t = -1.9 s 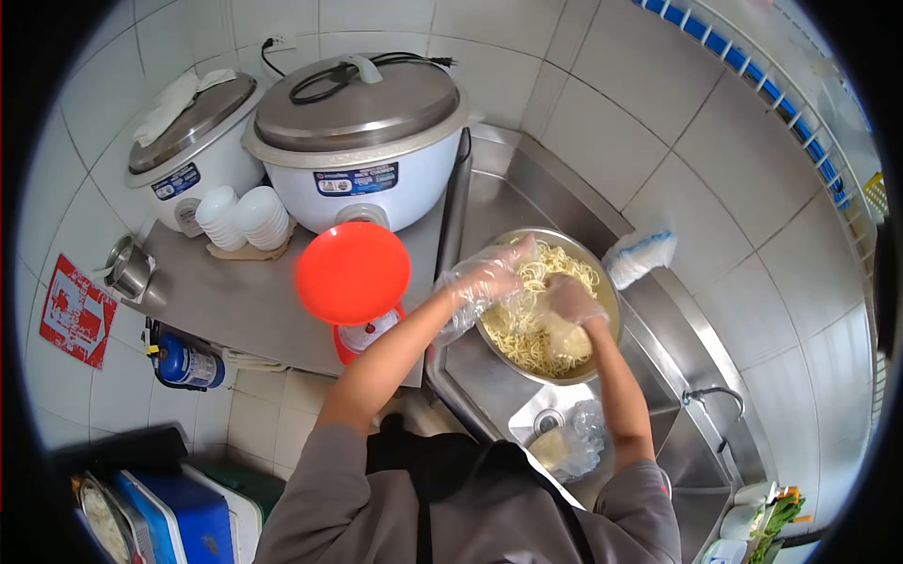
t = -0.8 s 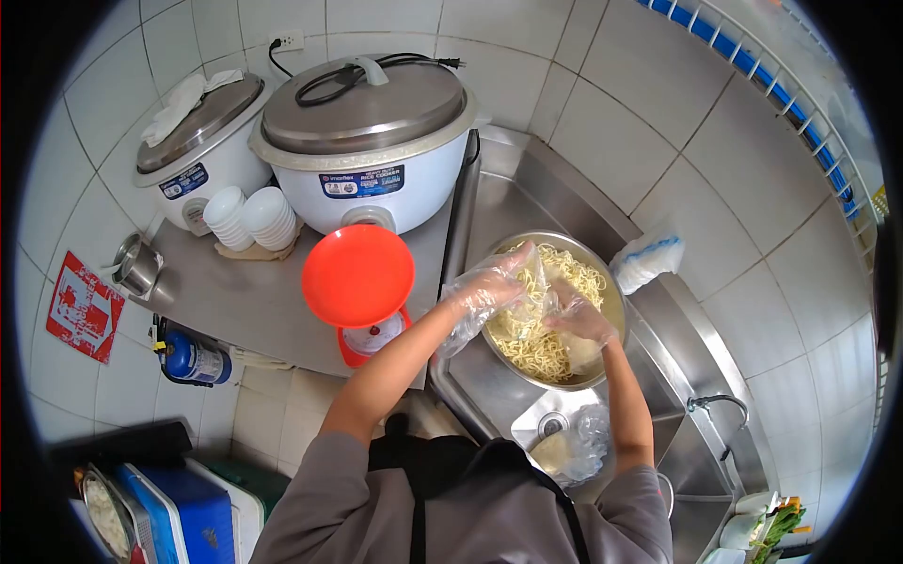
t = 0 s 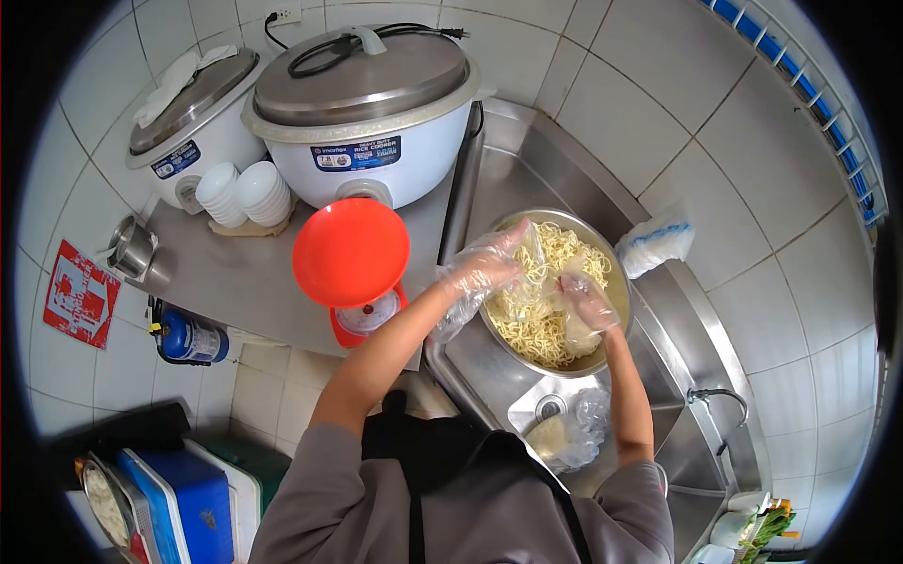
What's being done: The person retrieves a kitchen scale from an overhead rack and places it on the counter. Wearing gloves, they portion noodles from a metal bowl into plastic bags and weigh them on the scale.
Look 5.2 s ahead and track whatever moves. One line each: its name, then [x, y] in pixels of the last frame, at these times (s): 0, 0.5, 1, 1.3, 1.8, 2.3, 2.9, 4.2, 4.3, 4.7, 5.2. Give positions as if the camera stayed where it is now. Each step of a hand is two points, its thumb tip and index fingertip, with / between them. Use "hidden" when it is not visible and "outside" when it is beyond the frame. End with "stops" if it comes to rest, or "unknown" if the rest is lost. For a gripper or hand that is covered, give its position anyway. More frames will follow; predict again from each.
clear plastic bag of noodles: [525, 276] [525, 278] [524, 280] [529, 284] [526, 285] [528, 280] [316, 257] [341, 277] [341, 277] [341, 277] [305, 244]
left hand: [519, 266]/[523, 218] [517, 267]/[519, 221] [517, 272]/[521, 224] [519, 272]/[526, 225] [525, 273]/[525, 232] [526, 256]/[521, 211] [295, 215]/[296, 164] [365, 237]/[361, 190] [387, 251]/[382, 210] [369, 244]/[370, 237] [305, 183]/[306, 154]
right hand: [562, 284]/[558, 284] [567, 286]/[561, 283] [560, 288]/[558, 288] [564, 291]/[575, 264] [555, 253]/[555, 240] [558, 234]/[567, 234] [354, 170]/[374, 169] [476, 117]/[460, 77] [404, 107]/[443, 71] [333, 78]/[393, 36] [305, 149]/[302, 145]

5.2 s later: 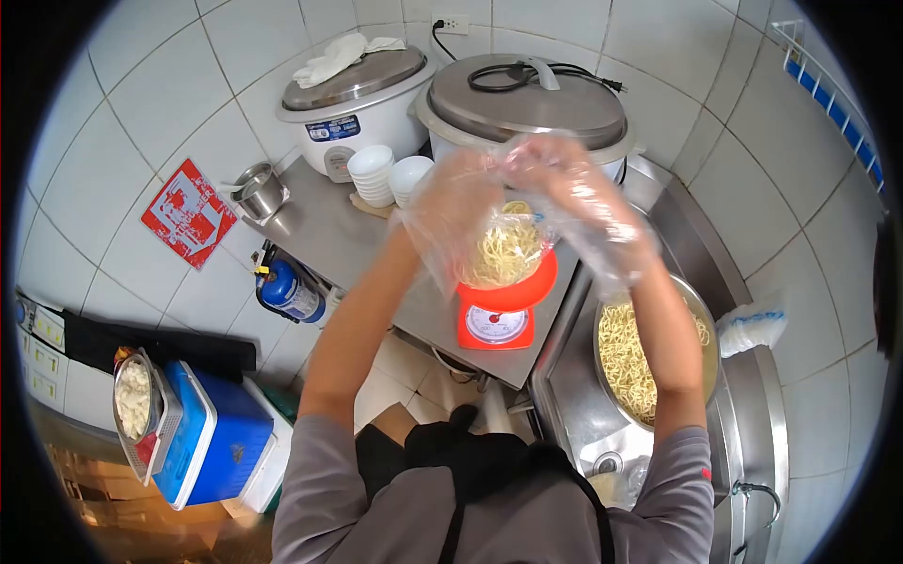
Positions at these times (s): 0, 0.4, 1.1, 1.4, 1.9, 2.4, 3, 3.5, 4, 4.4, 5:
left hand: [496, 191]/[496, 165] [498, 185]/[505, 159] [483, 196]/[496, 160] [488, 199]/[494, 166] [465, 207]/[488, 176] [497, 270]/[491, 213] [506, 293]/[502, 222] [497, 294]/[474, 207] [475, 300]/[441, 203] [439, 283]/[391, 183] [381, 218]/[325, 143]
right hand: [527, 165]/[515, 159] [504, 189]/[511, 182] outside [739, 14]/outside [669, 316]/[671, 299] [510, 278]/[517, 220] [519, 281]/[523, 242] [530, 283]/[533, 238] [553, 280]/[566, 211] [628, 288]/[640, 291] [776, 226]/[769, 230]

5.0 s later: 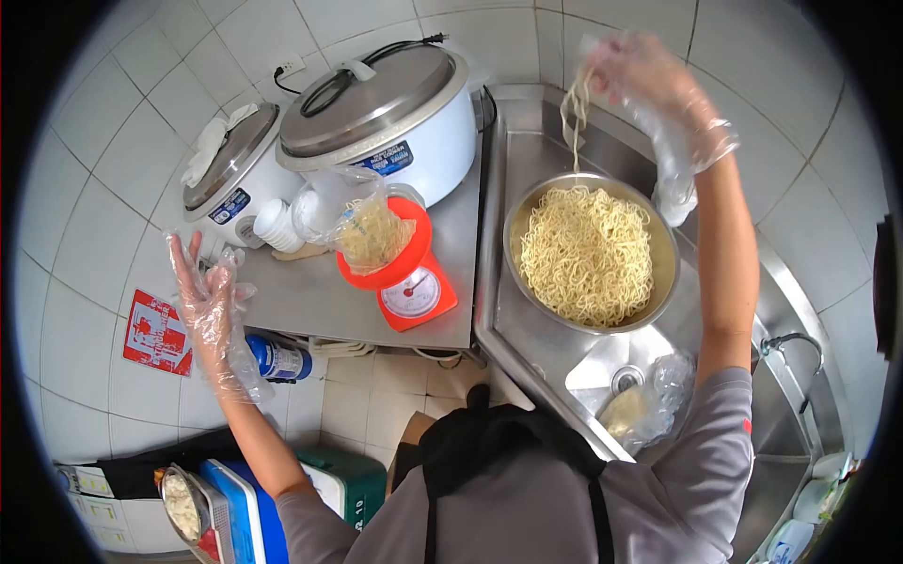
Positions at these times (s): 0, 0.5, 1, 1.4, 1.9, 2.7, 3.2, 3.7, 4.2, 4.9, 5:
pinch of noodle strands: [576, 113] [326, 64] [294, 150] hidden hidden hidden hidden hidden hidden hidden hidden
left hand: [226, 265]/[177, 236] [254, 261]/[243, 227] [305, 225]/[301, 209] [279, 262]/[266, 229] [275, 279]/[265, 248] [291, 261]/[280, 231] [287, 249]/[282, 228] [320, 283]/[318, 255] [319, 287]/[317, 256] [336, 324]/[339, 291] [336, 325]/[338, 290]
right hand: [588, 55]/[590, 66] outside [286, 112]/[300, 117] [452, 261]/[462, 257] [452, 286]/[464, 290] [416, 129]/[437, 122] [566, 250]/[569, 244] [590, 197]/[594, 195] [613, 90]/[622, 95] [544, 367]/[551, 358] [546, 367]/[552, 359]

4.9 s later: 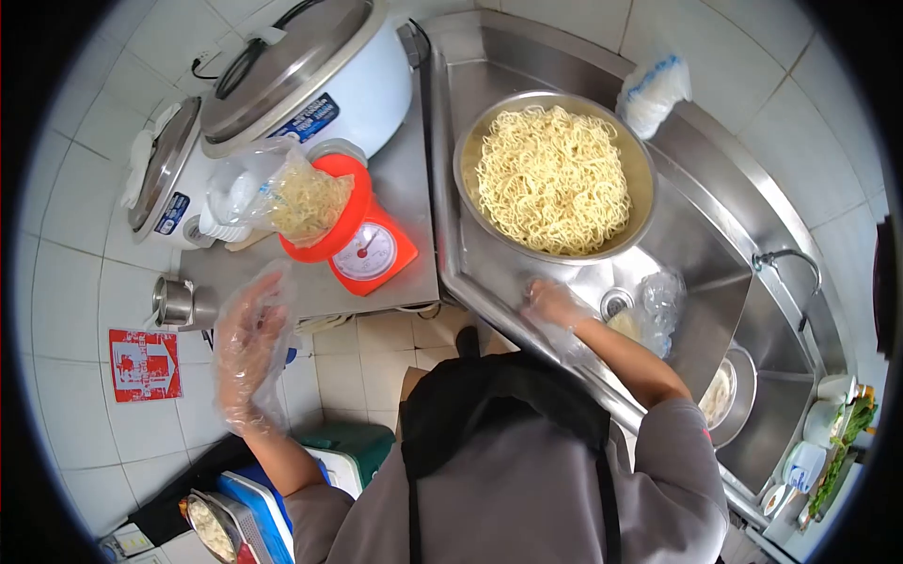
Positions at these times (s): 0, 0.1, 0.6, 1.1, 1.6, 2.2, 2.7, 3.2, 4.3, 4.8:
pinch of noodle strands: hidden hidden hidden hidden hidden [541, 21] [544, 38] hidden hidden [219, 163]
left hand: [280, 314]/[274, 277] [278, 315]/[271, 276] [273, 313]/[260, 271] [292, 325]/[286, 286] [328, 304]/[330, 266] [318, 316]/[313, 274] [328, 321]/[326, 282] [342, 314]/[343, 278] unknown
right hand: [525, 306]/[530, 295] [526, 306]/[531, 296] [505, 295]/[514, 289] [235, 148]/[247, 133] [536, 207]/[537, 201] outside outside [576, 191]/[584, 182] unknown

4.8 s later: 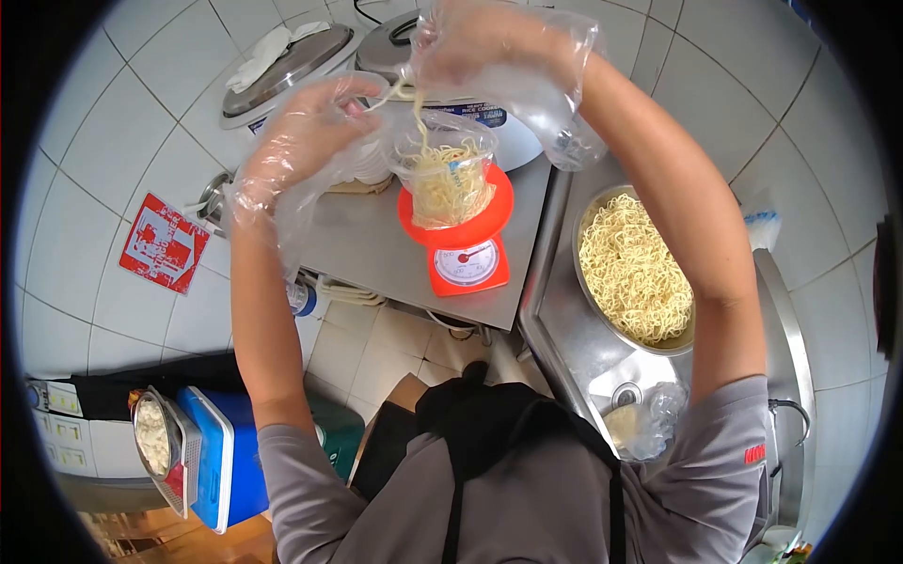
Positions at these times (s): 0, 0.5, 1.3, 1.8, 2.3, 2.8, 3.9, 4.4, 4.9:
left hand: [374, 121]/[377, 95] [335, 134]/[335, 116] [362, 197]/[354, 173] [459, 89]/[450, 75] [634, 89]/[613, 42] [443, 113]/[448, 93] [384, 156]/[381, 147] [414, 122]/[403, 109] [407, 145]/[400, 125]
right hand: [423, 69]/[438, 57] [511, 115]/[539, 102] [468, 167]/[484, 171] outside unknown

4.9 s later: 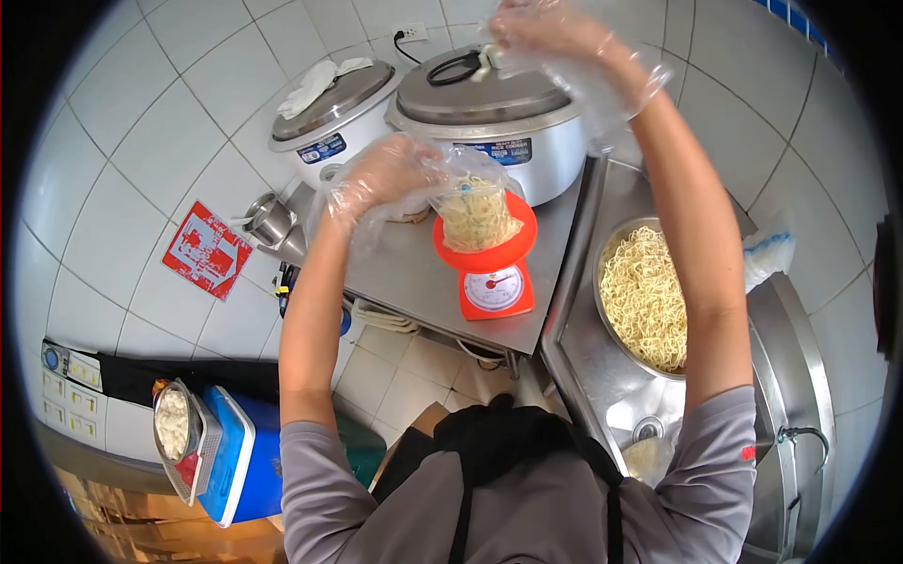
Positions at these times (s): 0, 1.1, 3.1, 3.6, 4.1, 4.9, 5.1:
left hand: [439, 176]/[433, 159] [436, 204]/[430, 192] unknown
right hand: [490, 40]/[507, 38] [446, 183]/[443, 176] unknown

